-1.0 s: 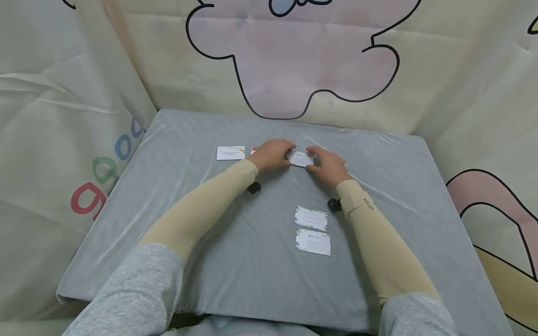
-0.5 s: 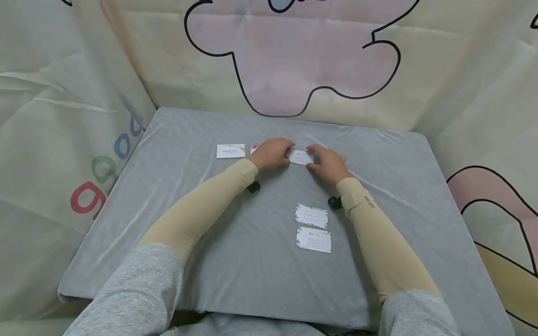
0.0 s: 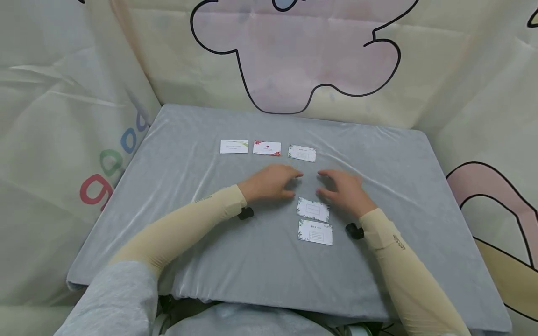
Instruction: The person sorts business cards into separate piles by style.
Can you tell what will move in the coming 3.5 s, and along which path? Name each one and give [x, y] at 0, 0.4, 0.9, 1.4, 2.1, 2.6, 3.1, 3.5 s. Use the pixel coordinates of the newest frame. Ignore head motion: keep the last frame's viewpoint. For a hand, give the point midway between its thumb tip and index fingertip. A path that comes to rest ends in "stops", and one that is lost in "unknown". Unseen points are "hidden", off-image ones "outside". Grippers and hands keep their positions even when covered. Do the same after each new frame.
white business card with green leafy border: [313, 209] [314, 208] [314, 207] [310, 198] [304, 156] stops
left hand: [302, 185] [311, 207] [309, 205] [306, 194] [300, 153] stops
right hand: [322, 182] [323, 210] [323, 211] [322, 199] [315, 156] stops

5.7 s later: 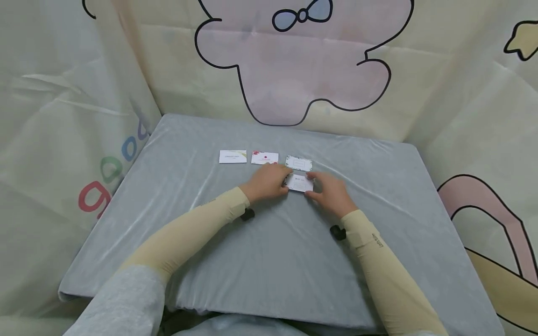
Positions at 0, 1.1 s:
white business card with green leafy border: [300, 183] [301, 163]
left hand: [293, 180] [296, 159]
right hand: [310, 184] [311, 163]

